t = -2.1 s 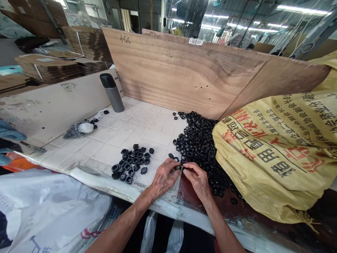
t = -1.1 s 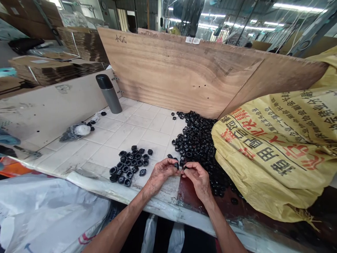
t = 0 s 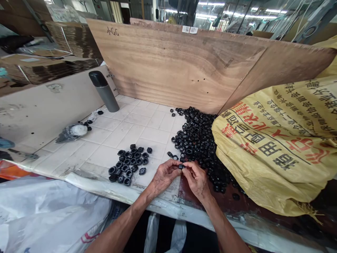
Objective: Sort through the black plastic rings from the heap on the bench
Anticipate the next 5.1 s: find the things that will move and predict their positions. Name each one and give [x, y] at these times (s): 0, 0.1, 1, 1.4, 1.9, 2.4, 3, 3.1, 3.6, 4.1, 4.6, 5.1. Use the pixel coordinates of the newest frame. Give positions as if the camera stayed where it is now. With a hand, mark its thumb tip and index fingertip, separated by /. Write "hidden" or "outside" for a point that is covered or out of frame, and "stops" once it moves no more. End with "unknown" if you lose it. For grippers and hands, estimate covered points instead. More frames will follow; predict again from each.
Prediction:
black plastic ring: [181, 167] [181, 167] [181, 166] [178, 164] [180, 166] [165, 167] [148, 167] stops
black plastic ring: hidden hidden hidden hidden hidden [176, 159] [176, 167] [178, 168] [180, 167] [183, 171] [181, 168] [180, 166]
left hand: [182, 170]/[183, 165] [181, 171]/[183, 165] [183, 170]/[184, 166] [179, 167]/[181, 163] [179, 169]/[182, 164] [166, 167]/[167, 162] [176, 170]/[178, 166] [177, 171]/[178, 166] [180, 172]/[180, 165] [184, 174]/[185, 170] [182, 171]/[182, 166] [181, 170]/[180, 164]
right hand: [185, 169]/[183, 166] [184, 168]/[183, 167] [188, 167]/[186, 177] [183, 171]/[184, 176] [183, 169]/[181, 167] [187, 164]/[186, 159] [184, 171]/[183, 167] [183, 171]/[182, 168] [185, 170]/[183, 167] [187, 167]/[186, 175] [186, 168]/[184, 173] [184, 167]/[183, 167]

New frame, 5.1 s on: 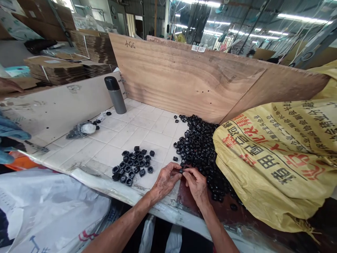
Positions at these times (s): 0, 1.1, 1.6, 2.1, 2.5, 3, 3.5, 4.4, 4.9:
black plastic ring: [181, 171] [181, 170] [182, 171] [181, 171] [182, 174] [183, 173] [182, 171] [158, 169] [146, 168]
left hand: [182, 175]/[182, 169] [181, 174]/[181, 168] [182, 174]/[182, 169] [182, 174]/[182, 169] [184, 178]/[186, 174] [183, 176]/[184, 171] [181, 173]/[181, 168] [163, 175]/[167, 172] [178, 170]/[182, 164]
right hand: [185, 173]/[184, 172] [184, 174]/[182, 169] [186, 173]/[183, 171] [185, 173]/[184, 170] [186, 171]/[184, 176] [188, 172]/[186, 182] [187, 174]/[187, 183] [191, 172]/[192, 171] [194, 176]/[192, 169]

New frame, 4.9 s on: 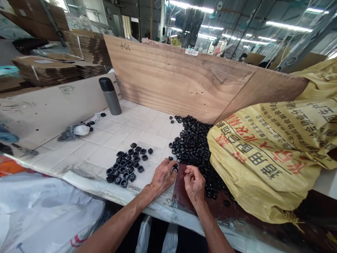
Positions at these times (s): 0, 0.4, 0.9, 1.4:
black plastic ring: [175, 167] [169, 163] stops
left hand: [172, 169]/[177, 163] [169, 164]/[169, 160] [171, 168]/[173, 163] [168, 165]/[172, 163]
right hand: [188, 175]/[186, 168] [210, 197]/[225, 192] [193, 178]/[203, 169] [182, 177]/[180, 170]

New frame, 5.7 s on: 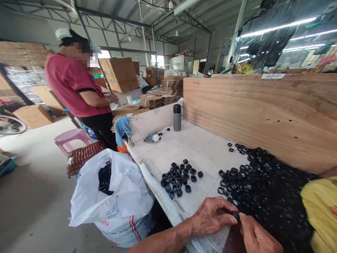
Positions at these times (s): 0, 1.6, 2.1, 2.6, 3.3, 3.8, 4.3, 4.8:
black plastic ring: [236, 216] [232, 210] [231, 209] [235, 211] [209, 193] [196, 183] stops
black plastic ring: hidden hidden hidden hidden [222, 203] [220, 207] [221, 208] [224, 213]
left hand: [238, 221]/[236, 211] [233, 216]/[232, 207] [232, 213]/[231, 205] [233, 213]/[233, 208] [201, 193]/[205, 189] [221, 209]/[221, 205] [223, 212]/[223, 206] [226, 216]/[225, 210]

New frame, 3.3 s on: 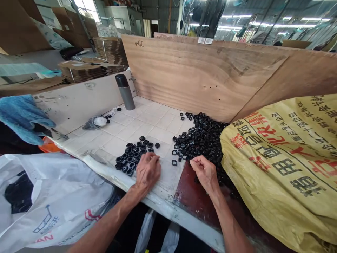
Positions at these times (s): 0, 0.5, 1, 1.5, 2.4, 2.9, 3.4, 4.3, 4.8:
black plastic ring: [164, 158] [154, 155] stops
left hand: [157, 161]/[161, 157] [175, 167]/[175, 164] [176, 168]/[176, 164] [178, 170]/[178, 166] [178, 168]/[179, 163] [178, 163]/[179, 160] [178, 163]/[180, 158] [180, 165]/[181, 161] [179, 164]/[180, 161]
right hand: [191, 161]/[192, 164] [193, 176]/[190, 173] [194, 167]/[194, 169] [201, 180]/[198, 174] [185, 162]/[186, 160] [183, 164]/[183, 159] [183, 165]/[181, 161] [183, 164]/[182, 167] [182, 165]/[179, 161]

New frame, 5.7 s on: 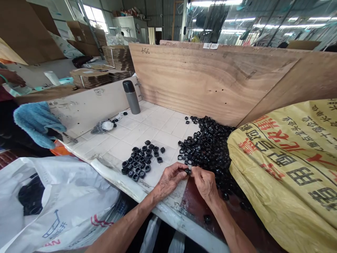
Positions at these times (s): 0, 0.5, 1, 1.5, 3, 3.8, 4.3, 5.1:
black plastic ring: [188, 171] [185, 169] [186, 169] [186, 169] [158, 169] stops
black plastic ring: hidden hidden hidden hidden hidden [180, 163] [185, 168] [184, 170]
left hand: [187, 173]/[189, 169] [186, 171]/[186, 167] [186, 172]/[187, 168] [185, 171]/[187, 168] [182, 170]/[184, 169] [179, 167]/[180, 166] [186, 173]/[183, 165] [187, 176]/[185, 170]
right hand: [192, 169]/[192, 178] [190, 171]/[189, 176] [190, 170]/[188, 173] [189, 172]/[187, 172] [188, 176]/[181, 171] [191, 169]/[189, 165] [190, 172]/[188, 168] [189, 170]/[186, 171]

